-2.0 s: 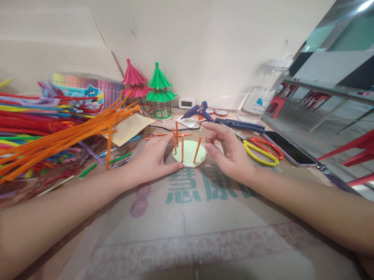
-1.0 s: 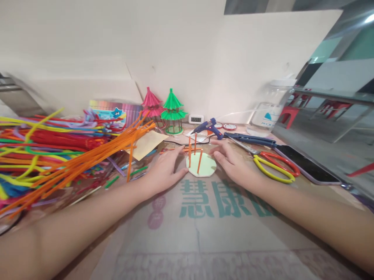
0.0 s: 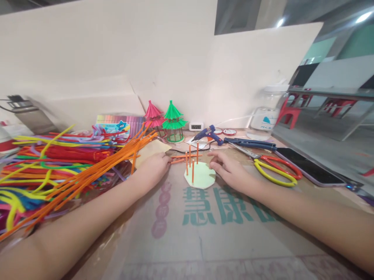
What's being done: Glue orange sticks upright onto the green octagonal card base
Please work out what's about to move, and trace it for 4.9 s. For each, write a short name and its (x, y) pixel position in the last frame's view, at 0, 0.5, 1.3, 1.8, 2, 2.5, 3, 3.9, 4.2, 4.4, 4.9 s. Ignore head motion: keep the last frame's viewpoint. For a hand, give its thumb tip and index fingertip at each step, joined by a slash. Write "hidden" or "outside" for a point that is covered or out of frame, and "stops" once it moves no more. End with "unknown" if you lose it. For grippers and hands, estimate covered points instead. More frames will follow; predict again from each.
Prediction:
short orange stick: hidden (202, 159) (210, 193) (212, 187) (213, 186) (216, 182) (217, 184) (212, 186) (210, 189) stops
left hand: (169, 163)/(170, 166) (190, 170)/(196, 174) (208, 200)/(207, 212) (219, 198)/(214, 200) (220, 200)/(214, 198) (215, 208)/(214, 202) (217, 207)/(215, 209) (216, 202)/(214, 213) (213, 202)/(209, 214) (213, 204)/(209, 214) (215, 206)/(208, 214)
right hand: (211, 163)/(206, 157) (217, 157)/(211, 156) (207, 185)/(210, 191) (209, 169)/(214, 179) (210, 168)/(215, 177) (216, 166)/(217, 175) (214, 179)/(217, 187) (208, 184)/(214, 191) (203, 192)/(211, 195) (205, 192)/(211, 199) (205, 197)/(210, 203)

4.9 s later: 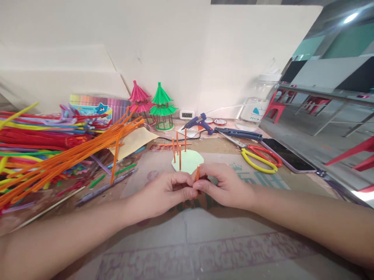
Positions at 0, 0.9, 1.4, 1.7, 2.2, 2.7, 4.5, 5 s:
short orange stick: (197, 178) (198, 175) (198, 178) (188, 176) (159, 137) (155, 130) (160, 130) (161, 130)
left hand: (201, 193)/(194, 202) (197, 186)/(195, 193) (197, 187)/(199, 192) (189, 179)/(196, 189) (166, 140)/(170, 145) (162, 137)/(161, 140) (160, 135)/(166, 134) (161, 135)/(168, 132)
right hand: (191, 185)/(196, 191) (196, 173)/(192, 178) (195, 180)/(189, 186) (211, 135)/(212, 140) (201, 133)/(203, 124) (200, 124)/(202, 124) unknown

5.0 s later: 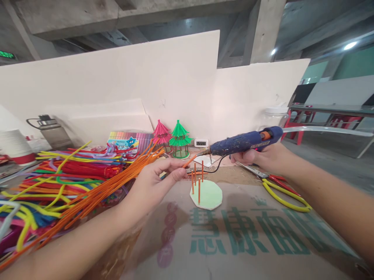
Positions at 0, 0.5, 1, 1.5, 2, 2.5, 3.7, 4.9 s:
short orange stick: (186, 164) (183, 164) (180, 154) (181, 150) (205, 179) (214, 211) (217, 191) (216, 196)
blue hot glue gun: hidden (237, 142) (210, 141) (211, 149) (213, 151) stops
left hand: (187, 169)/(191, 166) (184, 167)/(188, 167) (175, 157)/(180, 158) (174, 158)/(179, 151) (187, 175)/(196, 175) (199, 199)/(209, 203) (206, 204)/(203, 208) (206, 204)/(200, 209)

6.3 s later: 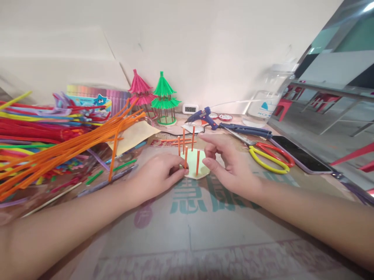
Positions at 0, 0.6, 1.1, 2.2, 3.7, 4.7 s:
right hand: (204, 160)/(198, 139) (194, 164)/(192, 157) (195, 163)/(200, 169) (195, 162)/(200, 169) (194, 161)/(197, 167) (197, 159)/(193, 152)

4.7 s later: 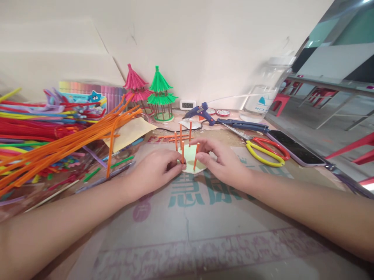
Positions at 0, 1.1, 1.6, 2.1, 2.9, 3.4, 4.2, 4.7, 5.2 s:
short orange stick: (196, 157) (191, 153) (190, 152) (203, 138) stops
short orange stick: hidden hidden hidden hidden hidden (166, 115) (158, 85) (162, 84) (169, 103)
blue hot glue gun: (199, 111) (199, 111) (199, 111) (199, 111) (199, 111) (199, 111) (196, 113) (200, 101) (228, 77)
left hand: (184, 165)/(180, 170) (179, 159)/(176, 163) (177, 158)/(178, 156) (171, 151)/(175, 147) (175, 138)/(178, 140) (162, 122)/(160, 122) (168, 68)/(166, 98) (172, 92)/(175, 98) (184, 103)/(199, 116)
right hand: (194, 154)/(190, 147) (204, 141)/(208, 147) (202, 142)/(201, 141) (207, 146)/(208, 142) (209, 140)/(208, 135) (209, 140)/(206, 134) (200, 122)/(201, 117) (199, 108)/(200, 112) (214, 92)/(209, 98)

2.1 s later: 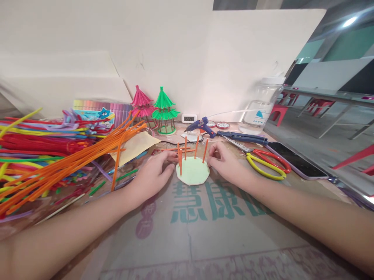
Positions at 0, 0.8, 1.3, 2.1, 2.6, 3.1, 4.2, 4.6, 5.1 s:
short orange stick: hidden hidden (170, 130) (166, 111) (170, 111) (176, 128) (146, 97) (148, 98) (149, 98)
blue hot glue gun: (200, 125) (200, 125) (200, 125) (198, 127) (202, 116) (225, 99) (256, 96) (258, 103) (256, 106)
left hand: (175, 164)/(179, 160) (178, 151)/(181, 152) (166, 136)/(165, 136) (175, 99)/(173, 121) (178, 119)/(180, 121) (188, 129)/(201, 138) (145, 84)/(152, 103) (156, 73)/(156, 107) (160, 76)/(158, 109)
right hand: (209, 159)/(211, 155) (211, 153)/(210, 148) (211, 153)/(208, 147) (202, 134)/(203, 130) (201, 122)/(202, 125) (214, 111)/(209, 115) (243, 111)/(228, 128) (249, 126)/(237, 135) (240, 130)/(237, 135)

